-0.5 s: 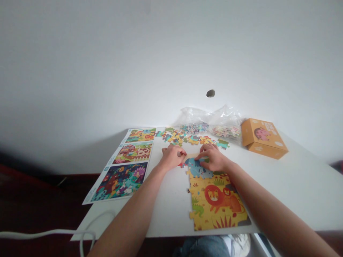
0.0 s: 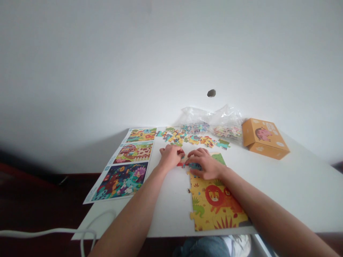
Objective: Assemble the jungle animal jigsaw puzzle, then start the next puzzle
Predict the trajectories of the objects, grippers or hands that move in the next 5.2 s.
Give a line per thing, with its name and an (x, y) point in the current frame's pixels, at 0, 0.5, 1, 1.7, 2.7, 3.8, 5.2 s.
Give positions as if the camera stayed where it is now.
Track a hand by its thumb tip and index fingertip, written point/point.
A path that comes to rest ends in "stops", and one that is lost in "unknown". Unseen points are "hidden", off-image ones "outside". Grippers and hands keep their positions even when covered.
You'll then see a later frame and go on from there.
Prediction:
yellow and lime puzzle piece: hidden hidden hidden (174, 144) (174, 146) (185, 143) (175, 143)
left hand: (183, 154)/(183, 155) (183, 154)/(183, 155) (184, 154)/(184, 155) (179, 150)/(180, 146) (177, 149)/(171, 145) (189, 151)/(183, 141) (182, 152)/(181, 147)
right hand: (193, 172)/(186, 164) (193, 170)/(186, 163) (198, 165)/(186, 158) (197, 170)/(186, 166) (196, 166)/(188, 162) (197, 152)/(195, 147) (201, 154)/(198, 151)

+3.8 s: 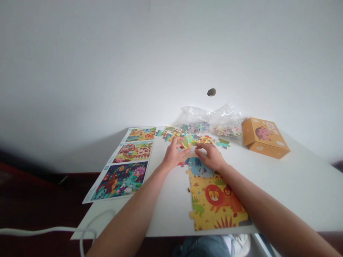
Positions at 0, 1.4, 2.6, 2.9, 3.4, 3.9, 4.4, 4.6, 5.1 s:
yellow and lime puzzle piece: (185, 143) (175, 142) hidden hidden hidden hidden hidden hidden hidden
green and yellow leafy puzzle piece: hidden hidden hidden hidden hidden hidden (173, 144) (172, 143) (163, 144)
left hand: (189, 150)/(182, 141) (182, 152)/(181, 146) (187, 151)/(183, 142) (188, 152)/(189, 142) (182, 146)/(182, 141) (180, 148)/(180, 143) (174, 147)/(171, 139) (175, 147)/(170, 138) (160, 145)/(162, 138)

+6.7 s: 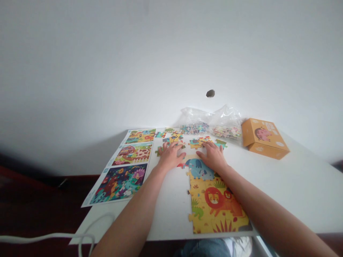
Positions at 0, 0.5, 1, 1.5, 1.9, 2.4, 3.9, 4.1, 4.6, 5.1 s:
cream puzzle piece with green bush: (182, 146) (182, 146) (182, 146) (182, 146) (182, 146) (181, 147) (189, 147) stops
left hand: (184, 154)/(184, 146) (187, 155)/(190, 149) (187, 155)/(192, 149) (178, 150)/(178, 144) (178, 150)/(177, 145) (182, 152)/(179, 143) (188, 151)/(189, 135) (188, 151)/(188, 135) (185, 151)/(188, 135) (185, 149)/(186, 137)
right hand: (199, 152)/(202, 143) (197, 155)/(200, 143) (194, 157)/(194, 146) (195, 154)/(195, 148) (198, 150)/(200, 147) (198, 149)/(201, 148) (199, 149)/(198, 146) (199, 150)/(197, 146) (199, 150)/(197, 147) (198, 152)/(198, 139)

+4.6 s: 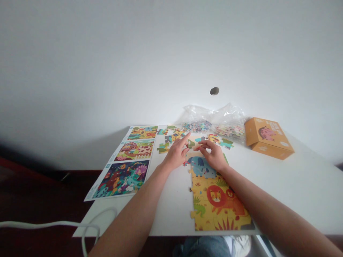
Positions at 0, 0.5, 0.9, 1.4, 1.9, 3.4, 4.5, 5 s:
orange patterned puzzle piece: hidden hidden hidden hidden hidden (208, 139) (197, 146) (189, 143)
left hand: (187, 149)/(190, 132) (186, 147)/(188, 135) (177, 148)/(175, 142) (177, 148)/(178, 143) (178, 148)/(180, 144) (186, 151)/(187, 146) (192, 154)/(193, 140) (186, 148)/(189, 142)
right hand: (201, 148)/(199, 145) (200, 150)/(200, 138) (200, 153)/(197, 145) (199, 154)/(196, 146) (200, 154)/(195, 147) (202, 150)/(205, 147) (200, 151)/(202, 133) (221, 149)/(219, 138)

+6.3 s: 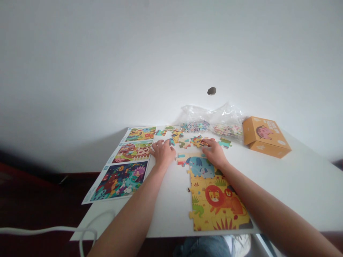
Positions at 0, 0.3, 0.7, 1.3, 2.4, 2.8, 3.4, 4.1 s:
left hand: (171, 148)/(171, 142) (174, 149)/(174, 144) (170, 147)/(171, 144) (174, 148)/(178, 141) (181, 150)/(191, 144) (188, 150)/(191, 144) (194, 152)/(196, 145) (188, 146)/(183, 137)
right hand: (205, 148)/(201, 140) (205, 149)/(202, 142) (192, 160)/(190, 147) (193, 159)/(192, 149) stops

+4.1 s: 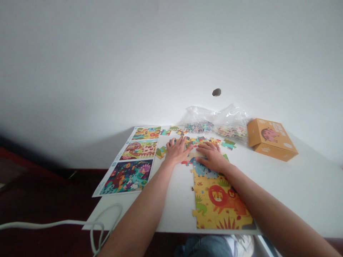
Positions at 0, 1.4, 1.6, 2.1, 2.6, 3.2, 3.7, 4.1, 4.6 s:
yellow, orange and blue puzzle piece: (181, 132) (178, 136) (177, 137) (178, 140) (190, 141) (192, 141) (181, 142) hidden hidden
left hand: (191, 146)/(187, 137) (173, 146)/(178, 138) (178, 145)/(180, 140) (180, 143)/(178, 138) (189, 142)/(190, 139) (188, 141)/(190, 134) (181, 142)/(181, 137) (188, 148)/(188, 143) (187, 148)/(187, 145)
right hand: (196, 159)/(194, 150) (197, 157)/(196, 151) (198, 156)/(197, 151) (198, 156)/(197, 150) (201, 149)/(200, 142) (203, 147)/(202, 153) (209, 149)/(206, 147) (205, 149)/(205, 144) (213, 146)/(210, 143)

